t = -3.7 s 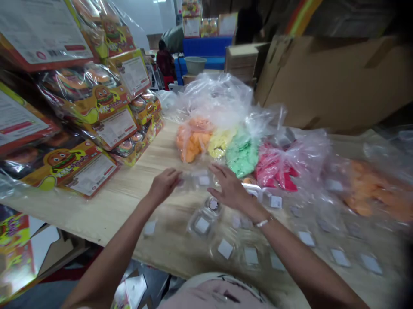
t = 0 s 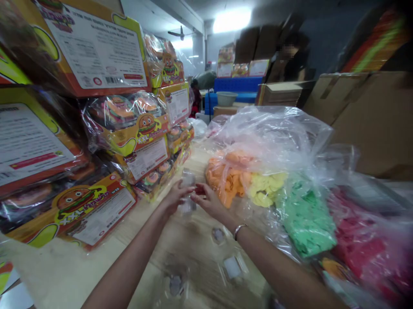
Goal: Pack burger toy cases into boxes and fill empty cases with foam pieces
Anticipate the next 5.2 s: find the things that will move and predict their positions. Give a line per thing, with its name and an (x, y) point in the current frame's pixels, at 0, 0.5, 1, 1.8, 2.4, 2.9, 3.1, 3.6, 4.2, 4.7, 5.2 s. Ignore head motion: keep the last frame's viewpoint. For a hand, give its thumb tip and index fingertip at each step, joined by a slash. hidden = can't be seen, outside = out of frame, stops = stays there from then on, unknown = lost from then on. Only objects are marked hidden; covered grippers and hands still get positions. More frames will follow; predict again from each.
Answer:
stack of clear plastic cases: (188, 193) (169, 216) (145, 232) (172, 239) (200, 246) (163, 248) (195, 269) (152, 259) (114, 295) (112, 268) hidden
clear plastic clamshell case: (226, 252) (226, 252) (227, 254) hidden hidden (238, 263) stops
clear plastic clamshell case: hidden (194, 198) (200, 191) stops
clear plastic clamshell case: hidden hidden hidden hidden hidden hidden hidden (216, 264) outside outside outside
left hand: (195, 187)/(190, 180) (176, 210)/(175, 204) (158, 223)/(147, 206) unknown
right hand: (192, 195)/(195, 185) (189, 216)/(192, 194) (221, 232)/(210, 233) (195, 216)/(194, 212) (207, 262)/(210, 223) (240, 255)/(237, 229) (211, 306)/(211, 240) (218, 293)/(214, 247) outside/(220, 269) outside/(213, 291) outside

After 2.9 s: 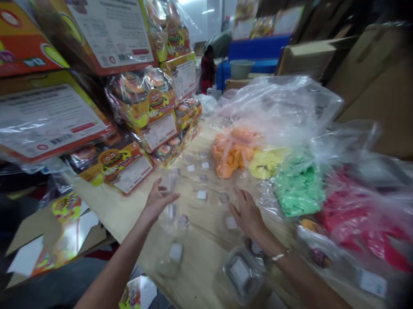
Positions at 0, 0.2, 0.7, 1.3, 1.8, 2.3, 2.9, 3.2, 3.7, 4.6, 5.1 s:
stack of clear plastic cases: (171, 196) (191, 207) (164, 202) (141, 220) (138, 204) hidden hidden hidden hidden hidden hidden
clear plastic clamshell case: (228, 211) (228, 211) (228, 211) (228, 211) (228, 211) (228, 211) (228, 211) (228, 211) (226, 207) (207, 194) (212, 189)
clear plastic clamshell case: (202, 187) (202, 187) (202, 187) (202, 187) (202, 187) (202, 187) (202, 187) (202, 187) (202, 187) (182, 183) (184, 180)
clear plastic clamshell case: hidden hidden (208, 208) (210, 236) (202, 239) (198, 247) (204, 236) (204, 224) stops
clear plastic clamshell case: hidden hidden hidden hidden hidden (148, 209) (143, 204) (141, 201) stops
clear plastic clamshell case: hidden hidden hidden hidden hidden (154, 219) (152, 217) (162, 223) (166, 217) (154, 204) (154, 204)
left hand: (183, 193)/(165, 178) (199, 202)/(188, 184) (168, 199)/(154, 188) (155, 211)/(137, 197) (151, 203)/(131, 190) (163, 215)/(143, 204) (163, 214)/(144, 201) (172, 216)/(152, 203) (188, 206)/(180, 191) (187, 188)/(179, 192) (187, 171)/(181, 166)
right hand: (228, 205)/(229, 189) (199, 224)/(206, 192) (205, 219)/(208, 199) (203, 234)/(213, 215) (205, 250)/(206, 224) (218, 267)/(218, 260) (182, 265)/(184, 258) (187, 267)/(190, 263) (225, 216)/(224, 213) (208, 183)/(202, 182) (196, 165)/(197, 163)

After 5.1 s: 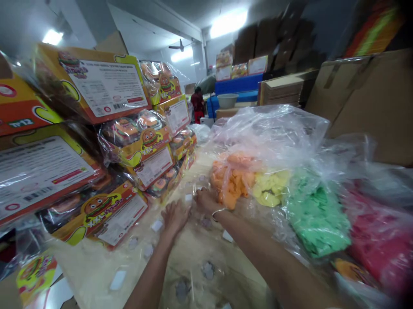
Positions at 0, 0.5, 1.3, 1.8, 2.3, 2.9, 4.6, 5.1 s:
clear plastic clamshell case: (183, 296) (183, 296) (183, 296) (183, 296) (183, 296) (181, 278) (180, 283) (180, 283)
clear plastic clamshell case: (215, 285) (215, 285) (215, 285) (215, 285) (214, 274) (208, 266) stops
clear plastic clamshell case: (146, 260) (146, 260) (146, 260) (146, 260) (154, 263) (157, 260) stops
left hand: (188, 207)/(181, 200) (190, 196)/(185, 189) (186, 203)/(185, 203) (179, 208)/(175, 202) (152, 258)/(144, 243) outside/(211, 279) unknown
right hand: (197, 198)/(198, 196) (195, 190)/(200, 188) (193, 193)/(195, 193) (209, 205)/(205, 207) outside/(201, 291) outside outside outside

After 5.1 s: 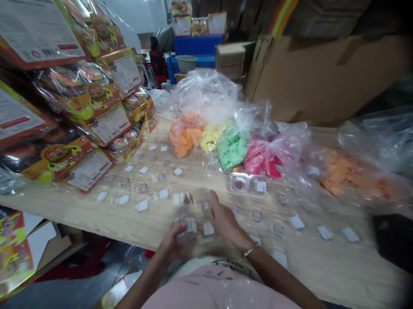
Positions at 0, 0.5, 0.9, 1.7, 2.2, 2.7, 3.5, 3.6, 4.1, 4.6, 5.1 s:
empty clear plastic bag: (212, 165) (212, 165) (212, 165) (212, 165) (212, 165) (212, 165) (212, 165) (212, 165) (211, 156) (229, 155) (224, 148)
stack of clear plastic cases: (186, 216) (175, 196) (187, 202) (192, 187) (201, 186) (201, 187) (196, 186) (189, 183) (196, 166) (203, 159) (204, 157)
clear plastic clamshell case: (207, 218) (190, 204) hidden hidden (185, 195) stops
clear plastic clamshell case: hidden hidden (208, 209) (212, 202) stops
clear plastic clamshell case: hidden hidden hidden hidden hidden hidden (209, 179) (206, 178) (203, 164) stops
left hand: (190, 225)/(193, 220) (188, 210)/(164, 193) (196, 212)/(188, 194) (203, 200)/(188, 185) (209, 198)/(195, 182) (207, 199)/(195, 182) (201, 192)/(199, 181) (195, 185)/(192, 180) (199, 165)/(197, 166) (211, 161)/(204, 154) (213, 162)/(202, 155)
right hand: (210, 216)/(210, 193) (192, 203)/(191, 193) (211, 208)/(213, 195) (212, 203)/(211, 204) (206, 189)/(203, 189) (206, 192)/(203, 189) (211, 188)/(207, 186) (210, 184)/(206, 182) (210, 166)/(206, 163) (242, 146)/(241, 145) (229, 146)/(230, 148)

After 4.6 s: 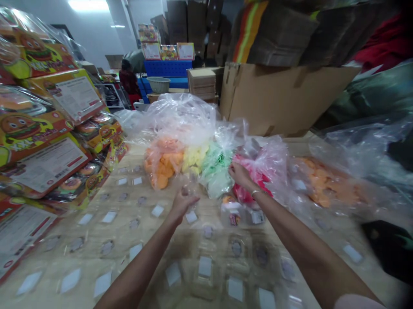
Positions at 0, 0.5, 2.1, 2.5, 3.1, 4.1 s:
empty clear plastic bag: (217, 180) (212, 176) outside hidden hidden hidden
stack of clear plastic cases: (188, 191) (190, 189) hidden hidden outside (182, 199)
clear plastic clamshell case: (191, 210) (191, 210) hidden hidden hidden (208, 208)
right hand: (230, 170)/(228, 169) (217, 174)/(218, 175) outside unknown

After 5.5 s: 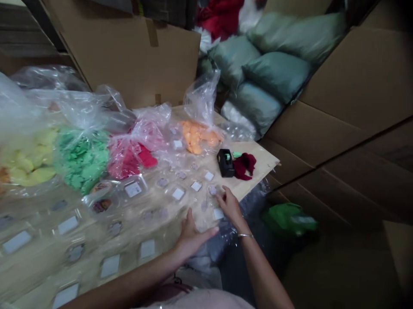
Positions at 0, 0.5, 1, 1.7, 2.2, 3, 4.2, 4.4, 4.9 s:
black handheld device: (225, 162) (225, 160) (225, 159) (266, 154) (266, 156) (266, 156) (266, 156) (266, 156) hidden
dark red cloth: (244, 166) (244, 166) (244, 166) (244, 166) (242, 162) (258, 166) stops
stack of clear plastic cases: (201, 221) (197, 214) (193, 219) hidden hidden hidden hidden hidden hidden
stack of clear plastic cases: (118, 197) (118, 197) (118, 197) (118, 197) (118, 197) (118, 197) (115, 197) (119, 198) (63, 232)
clear plastic clamshell case: (216, 203) (191, 215) stops
left hand: (216, 228)/(190, 209) (206, 228)/(182, 207) (193, 236)/(183, 205) (192, 222)/(194, 217) (189, 227)/(197, 216) (181, 242)/(179, 216) (105, 218)/(101, 195) (102, 221)/(104, 195) (18, 263)/(31, 234)
right hand: (218, 195)/(221, 186) (224, 170)/(234, 164) (227, 167)/(235, 162) (264, 158)/(273, 156) (246, 169)/(245, 162) (213, 198)/(217, 187) (130, 199)/(132, 174) (127, 200)/(130, 171) (76, 253)/(82, 247)

